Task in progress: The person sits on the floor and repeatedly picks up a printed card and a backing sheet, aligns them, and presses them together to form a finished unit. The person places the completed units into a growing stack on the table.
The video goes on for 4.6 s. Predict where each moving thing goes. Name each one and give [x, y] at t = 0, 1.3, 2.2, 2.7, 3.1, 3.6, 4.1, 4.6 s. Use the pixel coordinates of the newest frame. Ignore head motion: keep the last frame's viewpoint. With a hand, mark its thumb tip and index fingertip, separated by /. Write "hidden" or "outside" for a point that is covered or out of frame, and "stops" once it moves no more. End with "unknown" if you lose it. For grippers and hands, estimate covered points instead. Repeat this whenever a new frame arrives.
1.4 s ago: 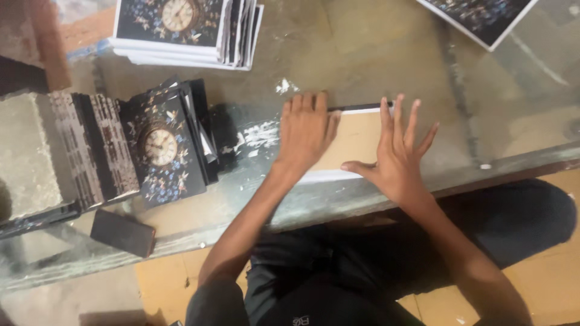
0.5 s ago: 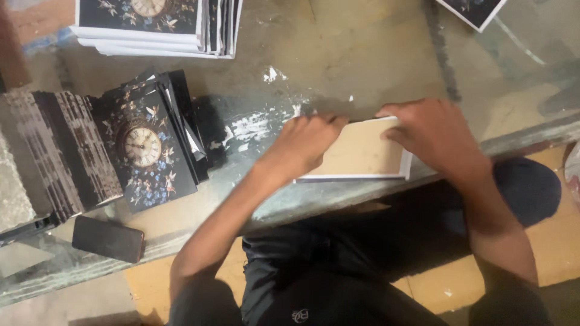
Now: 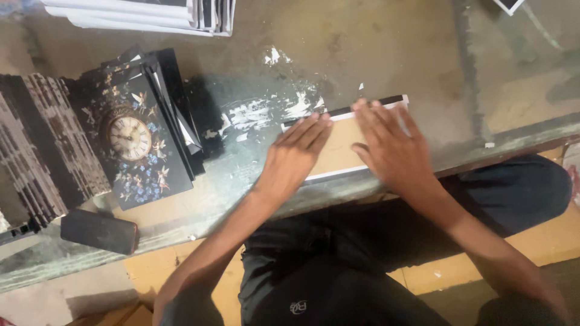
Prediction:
clock-print card with tan backing: [346, 142] [350, 124] [349, 129] [342, 138] [347, 136] [344, 142] [343, 149] [355, 162]
left hand: [310, 148]/[324, 123] [324, 60]/[344, 76] [332, 69]/[341, 77] [331, 110]/[336, 71] [335, 116]/[341, 94] [365, 63]/[390, 21] [421, 67]/[448, 24] [361, 109]/[342, 106]
right hand: [357, 146]/[363, 109] [407, 73]/[380, 80] [392, 82]/[381, 84] [371, 100]/[367, 87] [351, 126]/[350, 83] [350, 128]/[364, 93] [342, 138]/[430, 74] [359, 156]/[417, 79]

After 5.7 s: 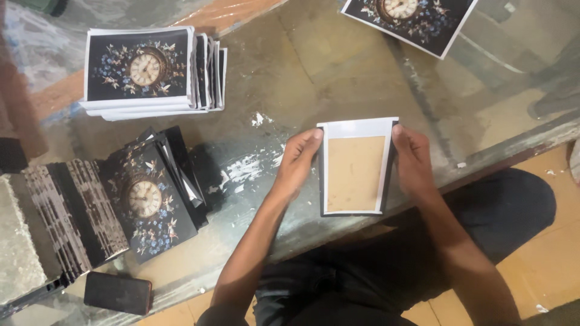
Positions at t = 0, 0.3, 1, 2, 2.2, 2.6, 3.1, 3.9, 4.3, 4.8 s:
clock-print card with tan backing: [354, 170] [346, 178] [332, 186] [330, 193] [333, 199] [334, 199] [334, 197] [331, 194] [162, 193] [152, 213]
left hand: [320, 134]/[337, 135] [320, 135]/[331, 143] [309, 155]/[318, 138] [344, 129]/[375, 109] [362, 101]/[369, 73] [371, 111]/[376, 81] [362, 87]/[352, 61] [354, 158]/[334, 142] [146, 220]/[108, 217] [173, 161]/[156, 153]
right hand: [398, 129]/[378, 138] [377, 142]/[370, 142] [357, 155]/[355, 140] [334, 194]/[342, 168] [334, 198]/[383, 143] [331, 202]/[389, 141] [329, 209]/[384, 145] [335, 226]/[363, 150] [339, 200]/[381, 148] [334, 202]/[360, 144]

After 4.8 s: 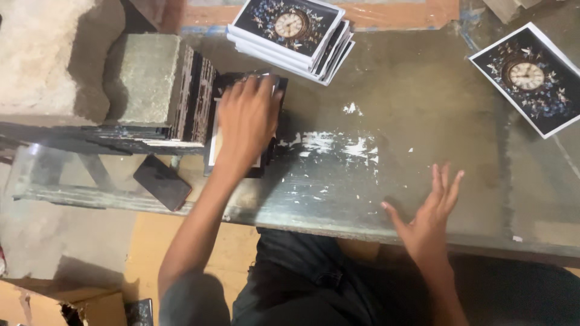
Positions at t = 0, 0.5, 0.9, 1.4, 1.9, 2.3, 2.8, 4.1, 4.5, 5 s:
clock-print card with tan backing: [287, 25] [291, 15] outside [405, 167] [411, 194] [413, 211] [406, 185] stops
left hand: [277, 99]/[268, 87] [306, 54]/[306, 47] outside [374, 101]/[386, 106] [399, 156]/[409, 149] [385, 200]/[411, 188] [369, 162]/[402, 147] [366, 162]/[374, 145] [361, 151]/[360, 147] [367, 145]/[365, 133]
right hand: [381, 204]/[437, 164] [393, 196]/[437, 163] [397, 195]/[434, 165] [439, 207]/[436, 192] [457, 203]/[450, 192] [450, 210]/[439, 191] [436, 179]/[434, 159] [401, 193]/[452, 165] [403, 197]/[454, 173] [406, 195]/[458, 175]

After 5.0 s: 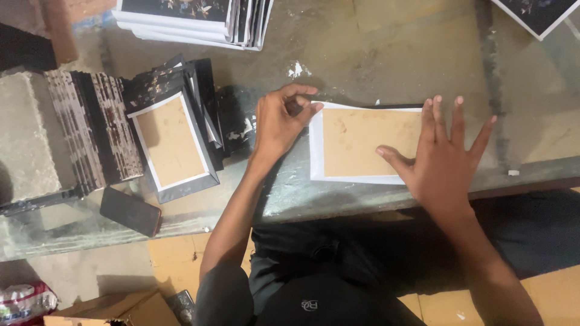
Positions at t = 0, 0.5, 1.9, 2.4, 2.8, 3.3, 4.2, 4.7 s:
clock-print card with tan backing: [377, 143] [377, 145] [361, 188] [375, 135] [374, 134] [373, 134] [386, 155] [372, 155]
left hand: [319, 107]/[314, 91] [349, 160]/[328, 111] [340, 180]/[376, 154] [334, 132]/[360, 101] [342, 135]/[357, 111] [338, 118]/[334, 104] [353, 106]/[365, 114] [347, 95]/[360, 112]
right hand: [378, 150]/[435, 107] [377, 147]/[435, 103] [390, 190]/[386, 174] [403, 127]/[397, 105] [368, 145]/[374, 107] [369, 168]/[433, 102] [441, 108]/[424, 111] [421, 107]/[415, 112]

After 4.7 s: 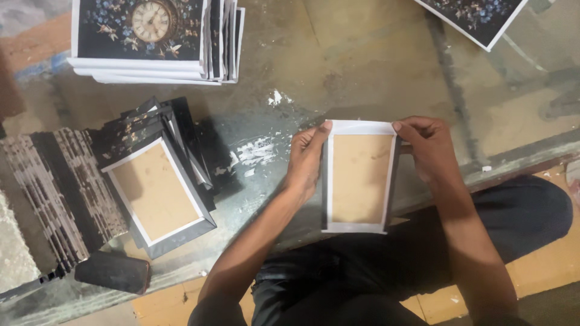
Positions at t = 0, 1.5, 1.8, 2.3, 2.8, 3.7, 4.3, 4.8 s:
clock-print card with tan backing: [359, 177] [351, 182] [352, 182] [349, 184] [348, 185] [388, 126] [404, 188] [383, 174]
left hand: [328, 124]/[342, 138] [324, 136]/[332, 125] [342, 160]/[346, 127] [344, 109]/[351, 78] [392, 88]/[402, 62] [360, 173]/[369, 153] [390, 177]/[396, 160] [356, 136]/[365, 129]
right hand: [397, 124]/[392, 129] [380, 141]/[386, 127] [376, 148]/[381, 140] [357, 178]/[356, 141] [356, 173]/[417, 121] [436, 146]/[441, 116] [473, 127]/[431, 118] [445, 135]/[415, 140]

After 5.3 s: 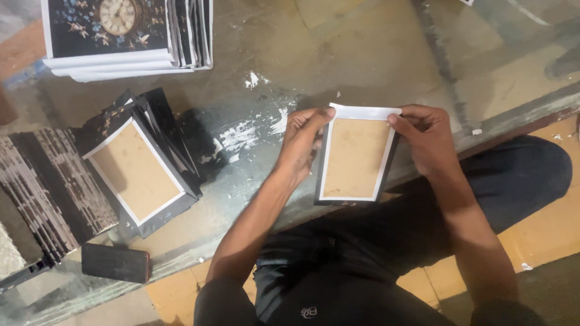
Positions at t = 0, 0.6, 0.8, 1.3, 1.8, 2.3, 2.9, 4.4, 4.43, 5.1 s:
clock-print card with tan backing: [355, 156] [348, 157] [346, 161] [343, 163] [338, 168] [342, 157] [130, 156] [132, 137] stops
clock-print card with tan backing: [112, 18] [112, 18] [112, 18] [112, 18] hidden hidden hidden outside outside outside
left hand: [331, 113]/[338, 120] [319, 121]/[330, 112] [331, 139]/[331, 108] [331, 114]/[337, 99] [370, 100]/[400, 85] [402, 86]/[409, 71] [171, 223]/[148, 214] outside outside outside
right hand: [391, 119]/[387, 115] [377, 129]/[376, 112] [370, 132]/[370, 121] [353, 169]/[349, 126] [349, 171]/[376, 129] [352, 172]/[409, 114] [366, 163]/[431, 114] [326, 131]/[317, 97] stops

